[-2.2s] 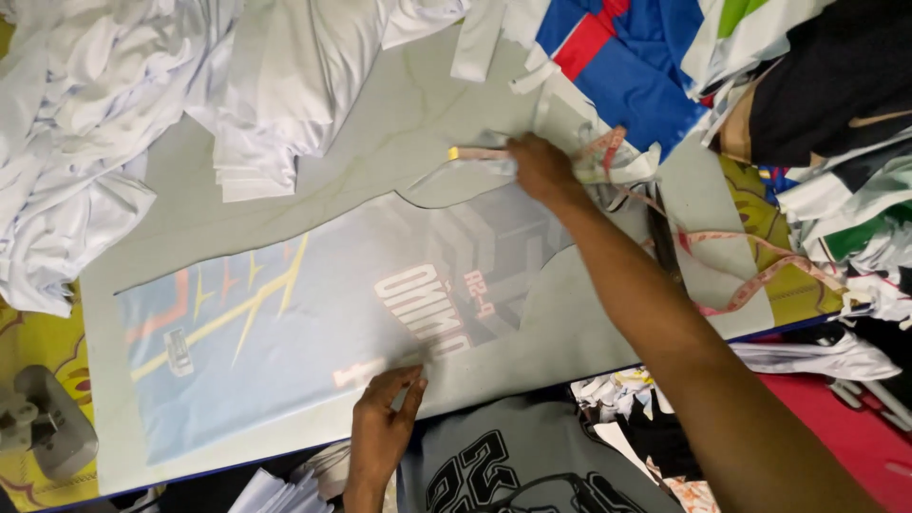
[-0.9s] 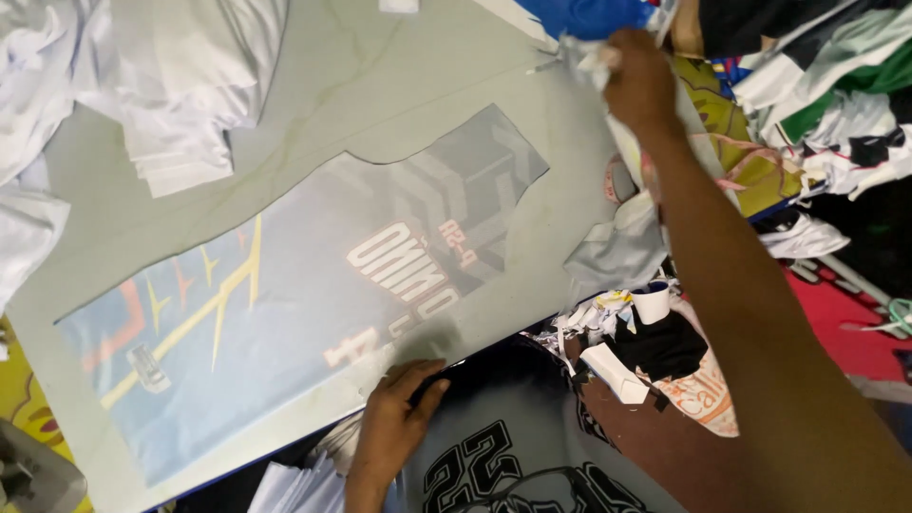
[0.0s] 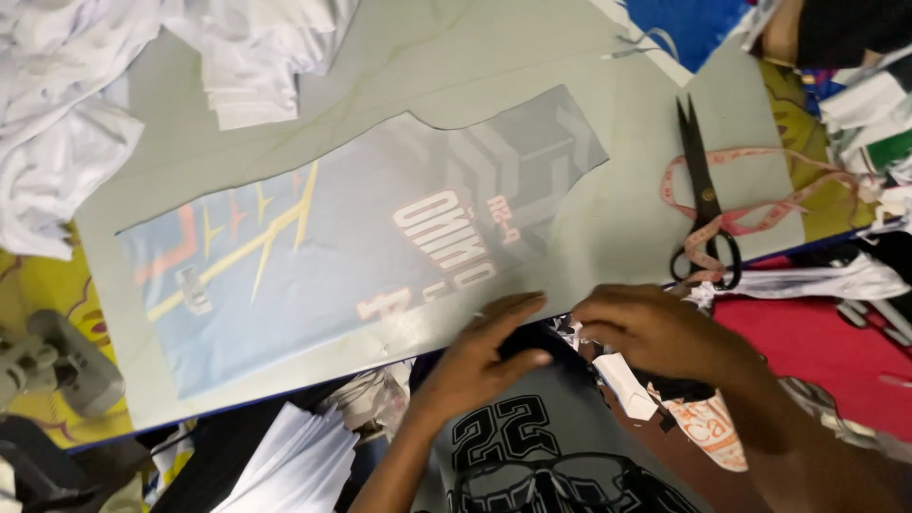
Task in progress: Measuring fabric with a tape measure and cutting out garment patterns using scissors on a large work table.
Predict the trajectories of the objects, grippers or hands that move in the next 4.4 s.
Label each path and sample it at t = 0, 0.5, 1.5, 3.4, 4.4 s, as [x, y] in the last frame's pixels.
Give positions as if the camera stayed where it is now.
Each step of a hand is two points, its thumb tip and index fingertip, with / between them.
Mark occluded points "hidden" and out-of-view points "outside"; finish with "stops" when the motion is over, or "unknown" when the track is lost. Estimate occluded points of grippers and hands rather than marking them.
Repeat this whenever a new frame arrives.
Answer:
pink tape measure: [727, 221] [495, 259] [402, 227] hidden [812, 100]
pale cut jersey panel: [356, 249] [356, 249] [356, 249] [352, 228] [435, 207]
left hand: [542, 355]/[544, 309] [342, 337]/[339, 339] [192, 323]/[177, 318] [192, 316]/[169, 315] [427, 254]/[450, 212]
right hand: [586, 333]/[583, 335] [627, 211]/[626, 212] [609, 148]/[613, 150] unknown

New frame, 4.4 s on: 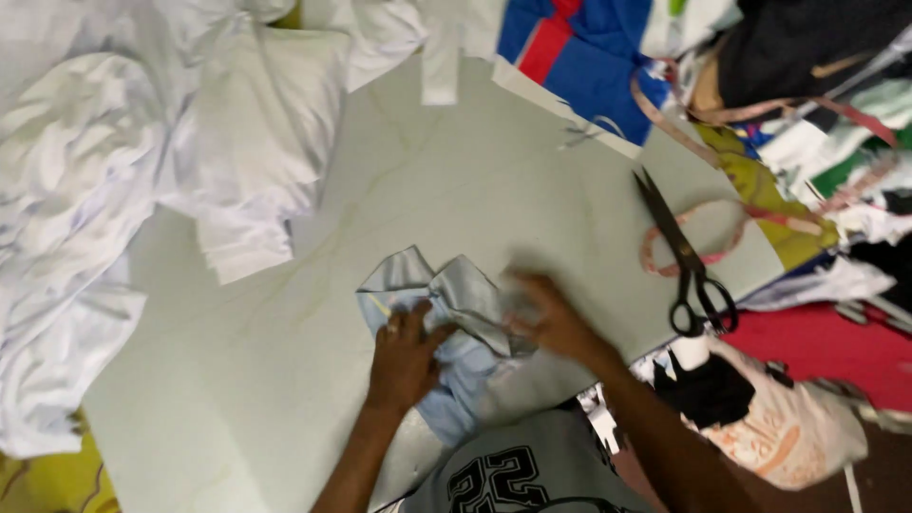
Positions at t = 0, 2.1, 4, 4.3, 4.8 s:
pale cut jersey panel: [442, 335] [354, 58] stops
blue and black number 14 jersey panel: hidden hidden outside outside [579, 171]
blue, red and green fabric: [584, 60] [577, 22] [521, 45] stops
right hand: [511, 317]/[511, 281] [515, 108]/[506, 108] [745, 7]/outside [649, 25]/outside unknown

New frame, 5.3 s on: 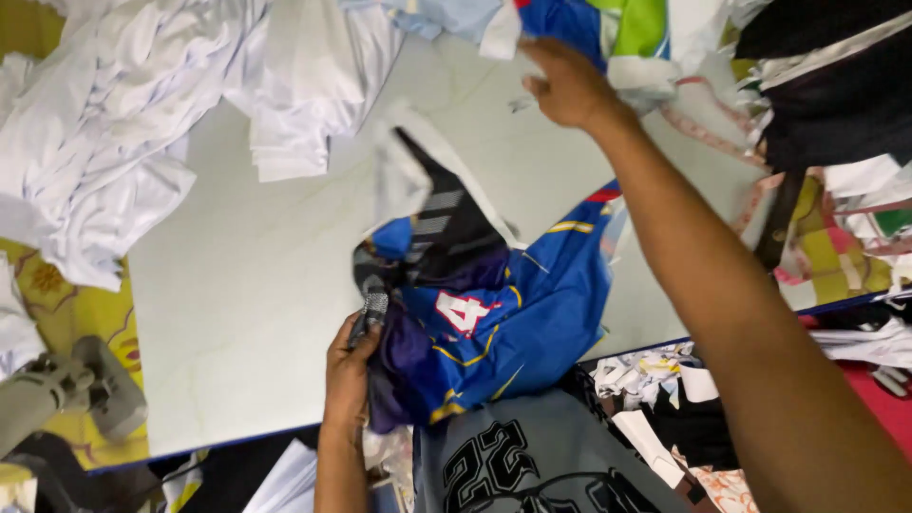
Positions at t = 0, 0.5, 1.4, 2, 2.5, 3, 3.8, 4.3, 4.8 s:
blue and black number 14 jersey panel: [470, 299] [409, 317] [395, 365] [386, 282] [420, 263] [427, 292] [423, 278] [401, 200] [395, 209]
blue, red and green fabric: [584, 31] [602, 72] stops
left hand: [376, 326]/[377, 311] [280, 391]/[272, 380] outside outside [204, 435]/[214, 403] [167, 357]/[165, 344] [168, 347]/[146, 345] [28, 246]/outside [122, 342]/[91, 342]
right hand: [525, 82]/[521, 45] [615, 272]/[633, 259] [492, 353]/[461, 347] unknown

